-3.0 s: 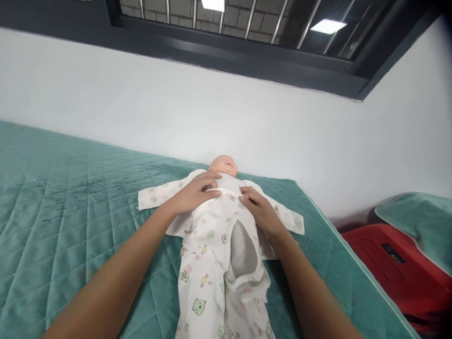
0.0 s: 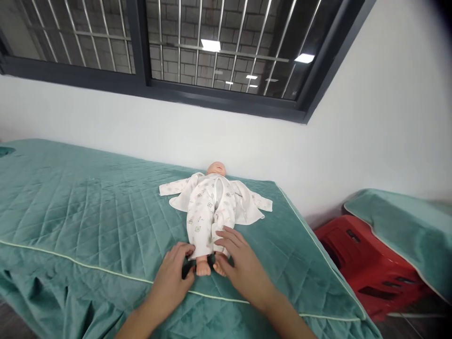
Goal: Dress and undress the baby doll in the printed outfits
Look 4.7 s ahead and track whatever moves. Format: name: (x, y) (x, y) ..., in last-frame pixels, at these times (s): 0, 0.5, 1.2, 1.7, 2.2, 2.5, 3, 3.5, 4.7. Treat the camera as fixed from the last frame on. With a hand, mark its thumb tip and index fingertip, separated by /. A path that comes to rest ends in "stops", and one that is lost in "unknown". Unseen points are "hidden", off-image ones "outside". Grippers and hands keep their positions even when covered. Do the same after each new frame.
white printed baby pants: (210, 215) (211, 211) (211, 213) (213, 211) (216, 221) stops
left hand: (192, 264)/(197, 252) (194, 257)/(196, 261) (217, 256)/(220, 252) (220, 249)/(222, 247) (215, 266)/(217, 269) (210, 275)/(213, 281) (194, 219)/(194, 219) (188, 215)/(192, 209) (198, 217)/(203, 218)
right hand: (221, 255)/(213, 246) (207, 251)/(204, 253) (228, 265)/(229, 260) (243, 253)/(236, 251) (251, 270)/(244, 272) (241, 288)/(235, 288) (239, 239)/(235, 237) (234, 227)/(226, 217) unknown

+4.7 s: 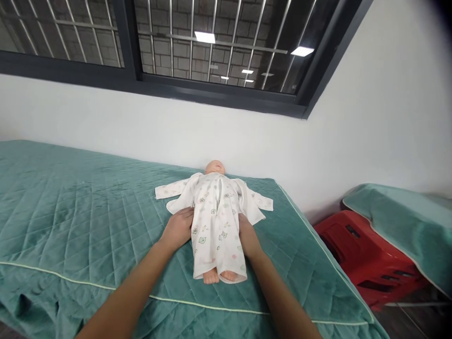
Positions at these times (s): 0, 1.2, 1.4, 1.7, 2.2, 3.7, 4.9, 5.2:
left hand: (197, 221)/(202, 221) (183, 214)/(189, 211) (181, 218)/(188, 214) (196, 273)/(206, 263) (197, 272)/(202, 274) (182, 221)/(188, 222) (173, 203)/(171, 204) (172, 203)/(171, 206)

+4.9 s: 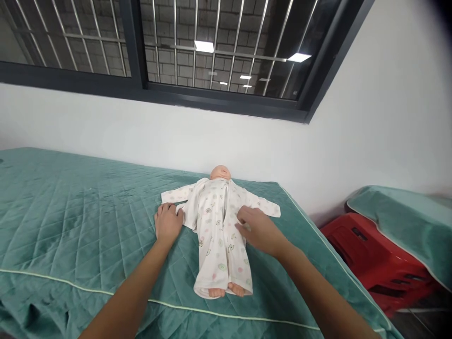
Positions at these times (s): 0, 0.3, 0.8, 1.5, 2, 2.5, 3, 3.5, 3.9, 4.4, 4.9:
left hand: (180, 209)/(177, 209) (179, 209)/(178, 212) (181, 209)/(180, 212) (210, 207)/(213, 208) (216, 178)/(217, 182) (220, 176)/(221, 179) (223, 177)/(225, 178) (222, 179)/(223, 178) (221, 181)/(223, 177) (224, 180)/(224, 176) (220, 183)/(223, 176)
right hand: (241, 220)/(244, 223) (243, 217)/(244, 223) (233, 183)/(231, 184) (232, 180)/(231, 183) (229, 180)/(229, 183) (230, 181)/(231, 185) (229, 177)/(227, 178) (228, 181)/(223, 177) (226, 182)/(223, 180) stops

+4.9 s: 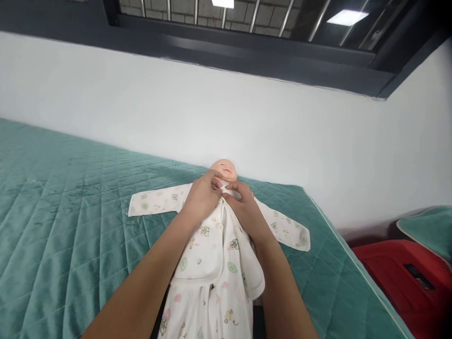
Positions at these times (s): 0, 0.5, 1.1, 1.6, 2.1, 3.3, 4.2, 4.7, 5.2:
left hand: (218, 191)/(224, 179) (214, 190)/(220, 176) (220, 186)/(223, 193) (220, 183)/(221, 189) (220, 182)/(221, 186) (215, 191)/(226, 188) (221, 183)/(226, 183) (221, 184)/(227, 188) (218, 181)/(225, 181)
right hand: (226, 194)/(226, 189) (227, 193)/(225, 193) (230, 190)/(224, 193) (232, 188)/(226, 193) (229, 188)/(221, 192) (233, 186)/(225, 188) (230, 188)/(222, 187) (228, 191)/(222, 190) (230, 192)/(224, 189)

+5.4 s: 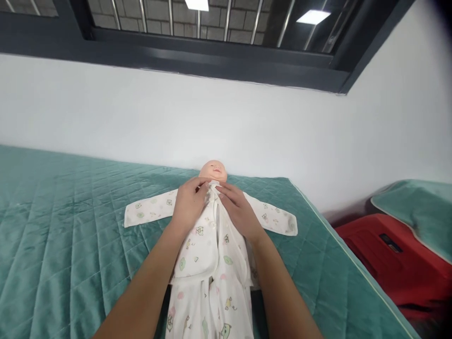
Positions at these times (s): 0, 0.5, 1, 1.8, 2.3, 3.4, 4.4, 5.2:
left hand: (208, 184)/(214, 182) (209, 195)/(213, 193) (213, 203)/(217, 203) (215, 203)/(218, 201) (214, 202)/(218, 201) (213, 204)/(215, 203) (213, 203)/(217, 204) (213, 206)/(219, 205)
right hand: (221, 194)/(214, 188) (222, 201)/(222, 204) (225, 208)/(222, 203) (224, 207)/(223, 206) (224, 207)/(221, 202) (224, 206)/(218, 202) (217, 215)/(218, 205) (218, 215)/(219, 203)

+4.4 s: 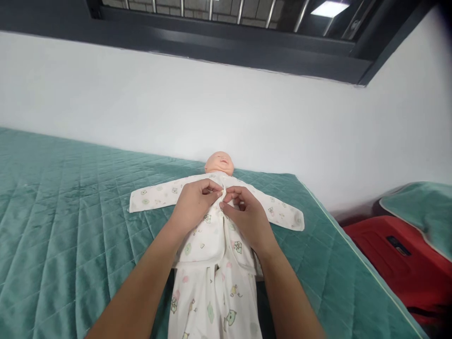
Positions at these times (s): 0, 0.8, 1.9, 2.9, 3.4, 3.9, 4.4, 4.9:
right hand: (225, 203)/(226, 193) (225, 203)/(226, 191) (225, 206)/(227, 192) (226, 203)/(229, 195) (232, 197)/(231, 202) (231, 198)/(229, 200) (237, 198)/(231, 198) (239, 198)/(230, 196)

